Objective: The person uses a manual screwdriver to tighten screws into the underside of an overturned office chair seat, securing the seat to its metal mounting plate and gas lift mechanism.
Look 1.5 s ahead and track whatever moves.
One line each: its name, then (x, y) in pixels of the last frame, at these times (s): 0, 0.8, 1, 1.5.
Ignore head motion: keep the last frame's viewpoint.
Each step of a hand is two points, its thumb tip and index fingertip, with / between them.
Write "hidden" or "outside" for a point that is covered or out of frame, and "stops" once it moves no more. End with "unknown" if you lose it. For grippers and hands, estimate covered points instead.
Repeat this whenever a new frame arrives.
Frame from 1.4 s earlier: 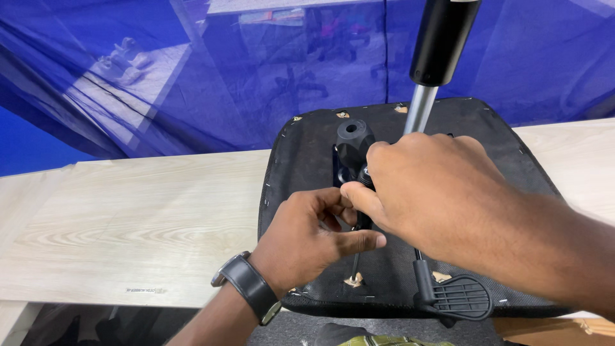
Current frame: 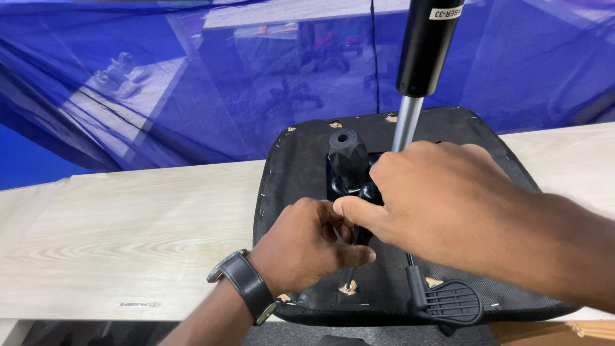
black-handled screwdriver: (360, 235) (357, 232) (357, 231) (346, 233)
left hand: (370, 260)/(342, 256) (377, 258)/(359, 241) (364, 258)/(339, 249) (358, 268)/(355, 245)
right hand: (357, 210)/(421, 228) (337, 208)/(412, 226) (347, 208)/(417, 217) (351, 221)/(382, 211)

